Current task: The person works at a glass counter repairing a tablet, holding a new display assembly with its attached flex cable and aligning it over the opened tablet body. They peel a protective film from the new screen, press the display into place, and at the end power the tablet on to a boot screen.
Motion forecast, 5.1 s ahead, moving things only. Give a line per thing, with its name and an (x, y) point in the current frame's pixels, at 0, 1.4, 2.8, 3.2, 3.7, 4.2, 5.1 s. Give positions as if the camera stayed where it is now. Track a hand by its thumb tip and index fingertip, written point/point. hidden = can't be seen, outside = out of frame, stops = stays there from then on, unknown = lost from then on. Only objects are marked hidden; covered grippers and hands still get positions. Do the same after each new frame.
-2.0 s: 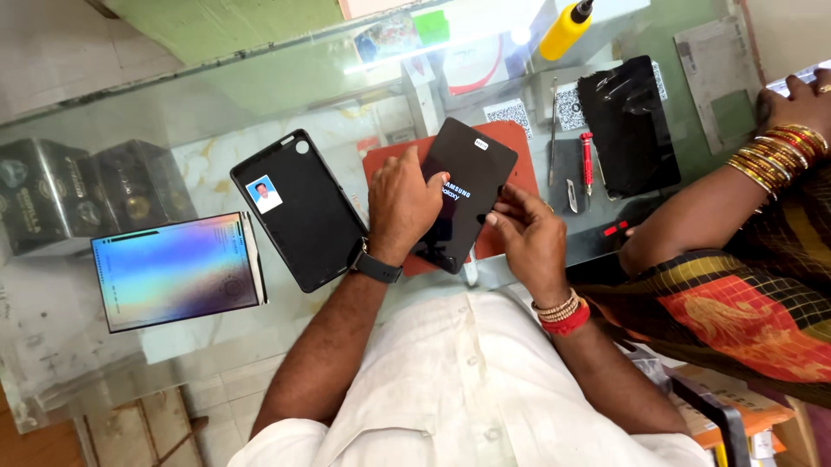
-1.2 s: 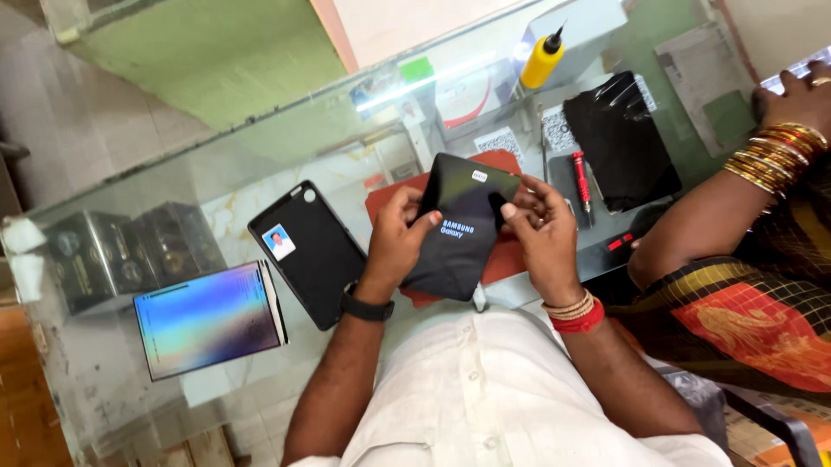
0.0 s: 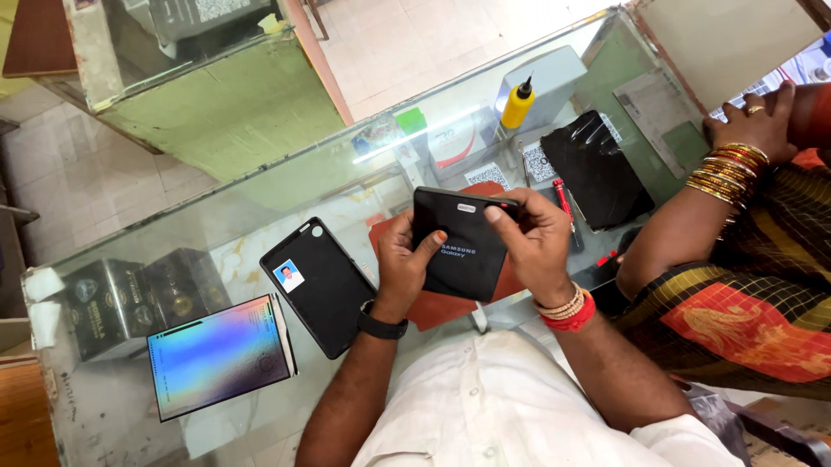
black Samsung tablet: (460, 244) (445, 237) (445, 232) (451, 234) (457, 232) (449, 238) (435, 238)
left hand: (450, 225)/(443, 208) (439, 218)/(439, 200) (424, 210)/(421, 198) (431, 218)/(426, 204) (407, 214)/(454, 199) (390, 217)/(482, 196) (380, 220)/(459, 195)
right hand: (490, 211)/(490, 201) (469, 246)/(476, 242) (495, 254)/(484, 238) (500, 257)/(486, 247) (502, 260)/(488, 245) (496, 267)/(481, 254) (466, 315)/(456, 314)

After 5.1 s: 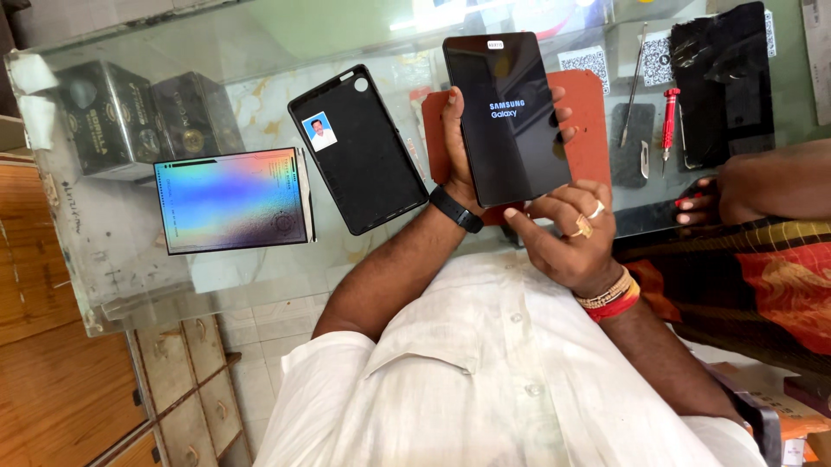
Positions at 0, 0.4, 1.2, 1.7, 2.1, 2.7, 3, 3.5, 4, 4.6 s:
black Samsung tablet: (506, 117) (511, 118) (512, 118) (513, 114) (517, 119) (526, 145) (526, 153) (524, 155) (521, 162) (537, 158)
left hand: (445, 75)/(554, 66) (448, 77)/(559, 73) (451, 79)/(559, 73) (456, 70)/(567, 64) (465, 78)/(583, 73) (484, 93)/(555, 95) (523, 123)/(540, 112) (525, 119)/(523, 86) (527, 122)/(532, 96) (508, 129)/(503, 107)
right hand: (517, 216)/(510, 211) (502, 218)/(493, 213) (512, 217)/(497, 208) (517, 218)/(510, 211) (583, 162)/(601, 140) (582, 118)/(573, 123) (581, 125)/(574, 118) (567, 132)/(565, 130) (561, 146)/(572, 162) (580, 159)/(576, 145)

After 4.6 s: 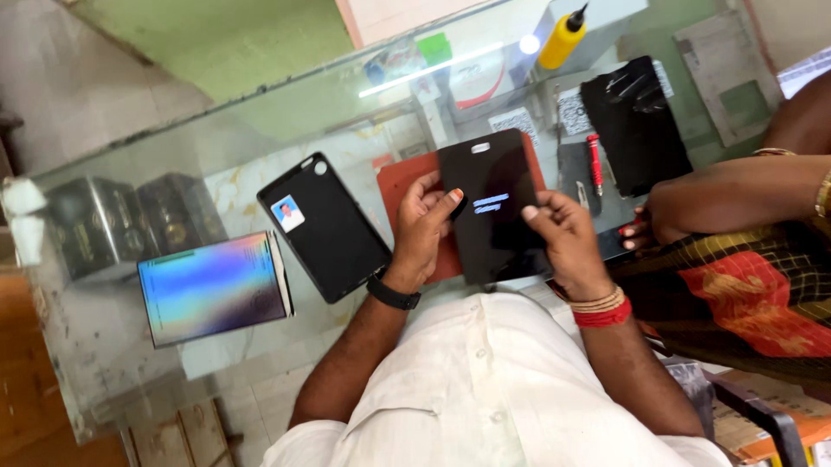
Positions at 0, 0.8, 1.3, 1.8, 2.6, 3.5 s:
black Samsung tablet: (493, 206) (493, 199) (483, 199) (473, 205) stops
left hand: (456, 191)/(449, 171) outside outside (437, 293)/(419, 232) (462, 296)/(441, 225) (421, 274)/(408, 247)
right hand: (524, 207)/(519, 194) (515, 203)/(511, 193) (492, 200)/(507, 188) (487, 197)/(499, 196) (515, 270)/(534, 226) (531, 220)/(539, 203)

